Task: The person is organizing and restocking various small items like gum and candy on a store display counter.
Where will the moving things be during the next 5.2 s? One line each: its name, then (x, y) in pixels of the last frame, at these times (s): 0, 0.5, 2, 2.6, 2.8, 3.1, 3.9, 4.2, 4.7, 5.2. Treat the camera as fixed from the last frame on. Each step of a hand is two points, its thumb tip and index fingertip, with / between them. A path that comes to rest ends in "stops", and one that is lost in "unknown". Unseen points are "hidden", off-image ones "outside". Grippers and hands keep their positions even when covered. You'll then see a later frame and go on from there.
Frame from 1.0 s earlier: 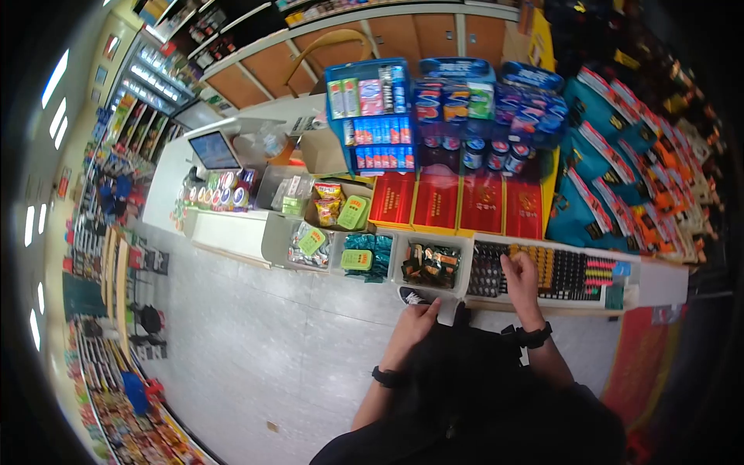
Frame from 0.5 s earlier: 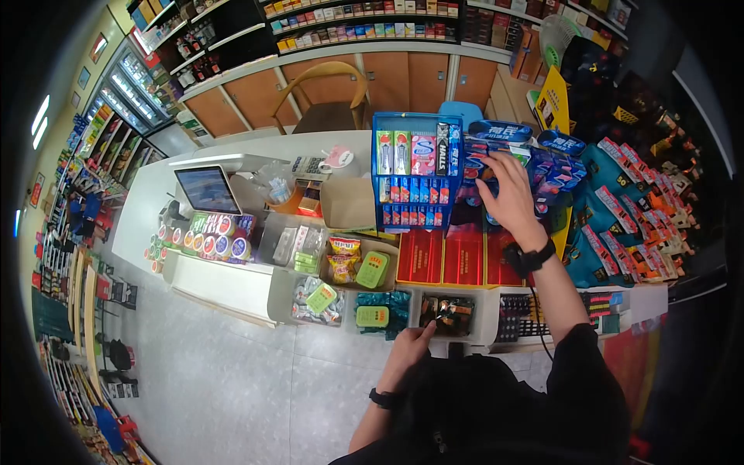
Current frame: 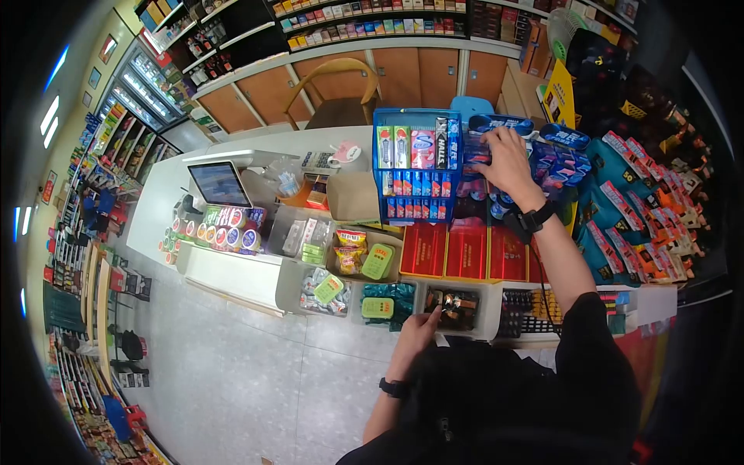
blue and red gum pack: (477, 150) (509, 174) (433, 251) stops
blue and orange gum pack: hidden hidden (509, 181) (465, 258) (460, 258) (460, 250) (468, 249) stops
green and white gum pack: (518, 155) (518, 155) (518, 155) (518, 155) (518, 155) (518, 155) (518, 156) (519, 160) (521, 178) (471, 260)
left hand: (438, 307)/(430, 331) (442, 284)/(443, 299) (432, 256)/(414, 258) (471, 286)/(451, 278) (464, 286)/(451, 284) (465, 285)/(451, 281) (471, 289)/(460, 292) (474, 287)/(463, 289) (469, 286)/(461, 286) (464, 281)/(450, 279)
right hand: (478, 168)/(484, 141) (510, 188)/(523, 161) (515, 186)/(509, 162) (467, 251)/(466, 243) (460, 250)/(459, 240) (460, 245)/(467, 230) (519, 177)/(521, 160) (522, 176)/(525, 160) (521, 189)/(527, 175) (473, 246)/(474, 238)

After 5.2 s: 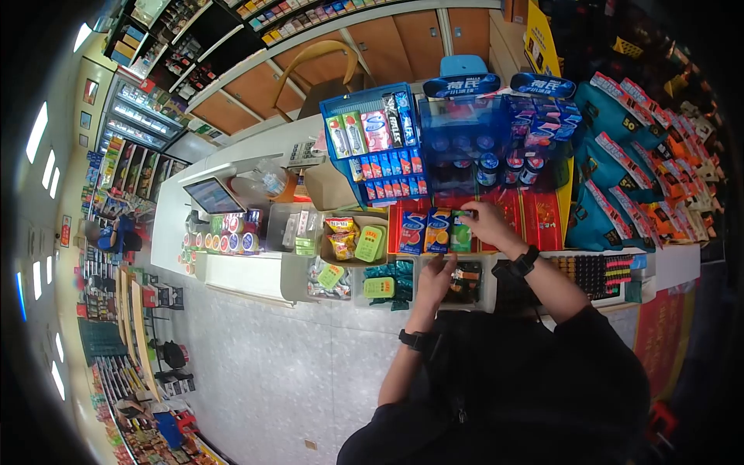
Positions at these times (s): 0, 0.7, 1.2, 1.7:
left hand: (454, 256)/(443, 254) (475, 257)/(464, 264) (494, 250)/(483, 249) (493, 250)/(482, 250)
right hand: (461, 218)/(463, 208) (548, 133)/(547, 112) (534, 136)/(533, 99) (547, 141)/(541, 113)

